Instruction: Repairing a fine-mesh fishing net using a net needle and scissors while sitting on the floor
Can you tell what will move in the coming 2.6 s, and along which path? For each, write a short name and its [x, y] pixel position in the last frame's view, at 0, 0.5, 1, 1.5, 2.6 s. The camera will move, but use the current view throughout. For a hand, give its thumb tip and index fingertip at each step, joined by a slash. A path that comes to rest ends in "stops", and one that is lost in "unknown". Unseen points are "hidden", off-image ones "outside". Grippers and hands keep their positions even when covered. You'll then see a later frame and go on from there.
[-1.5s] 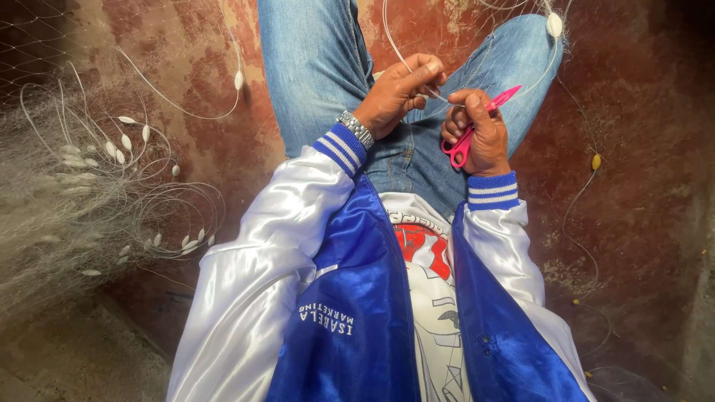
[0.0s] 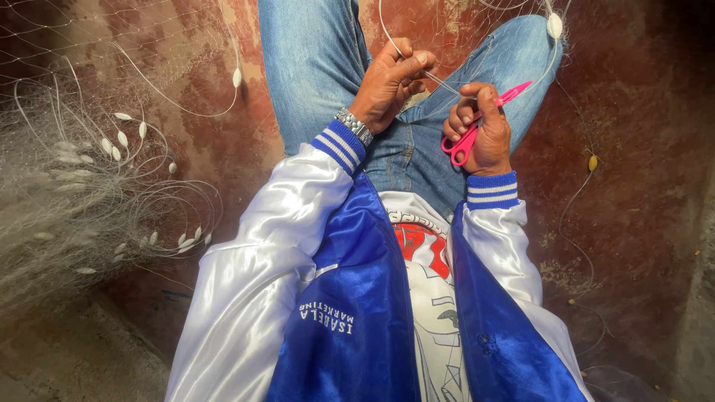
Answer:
pink net needle: [487, 118] [478, 127] [433, 176] stops
small metal scissors: hidden hidden [437, 178] [433, 177] [453, 86]
left hand: [426, 57]/[409, 54] [423, 55]/[406, 53] [423, 55]/[407, 51] [425, 56]/[408, 54] [440, 77]/[425, 66]
right hand: [486, 89]/[466, 93] [487, 94]/[461, 101] [429, 177]/[435, 175] [422, 183]/[429, 171] [453, 93]/[452, 92]

